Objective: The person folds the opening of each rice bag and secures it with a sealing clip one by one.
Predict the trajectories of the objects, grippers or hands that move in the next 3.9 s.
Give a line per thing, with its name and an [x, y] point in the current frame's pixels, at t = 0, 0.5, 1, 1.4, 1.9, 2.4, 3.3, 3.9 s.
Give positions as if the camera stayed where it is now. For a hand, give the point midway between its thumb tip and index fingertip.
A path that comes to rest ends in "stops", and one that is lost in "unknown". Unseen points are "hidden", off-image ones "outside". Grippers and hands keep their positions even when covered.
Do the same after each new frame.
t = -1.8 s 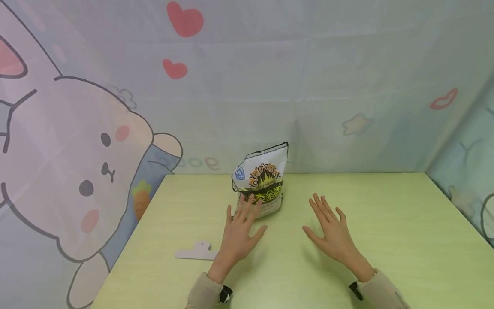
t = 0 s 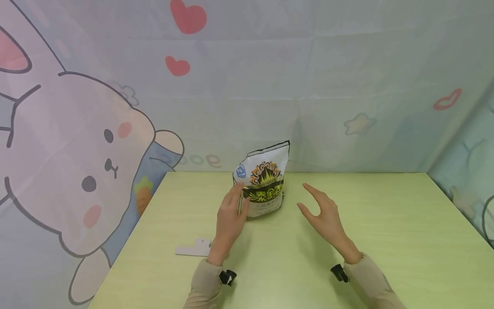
left hand: [244, 189] [242, 186] [240, 183] [238, 182] [235, 181] stops
right hand: [296, 192] [292, 187] [287, 180] [280, 172] [268, 166] [263, 160] [252, 154] unknown

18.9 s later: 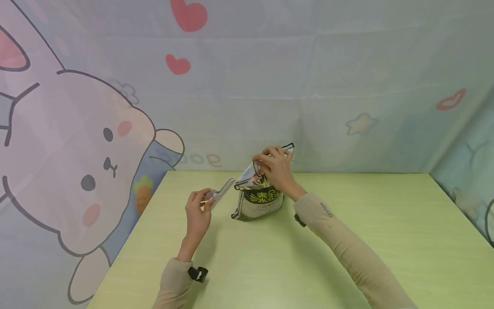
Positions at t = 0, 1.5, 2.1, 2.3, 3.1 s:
white sealing clip: [218, 197] [224, 194] [225, 195] [225, 195] [231, 188]
left hand: [214, 192] [218, 191] [219, 191] [219, 191] [225, 184]

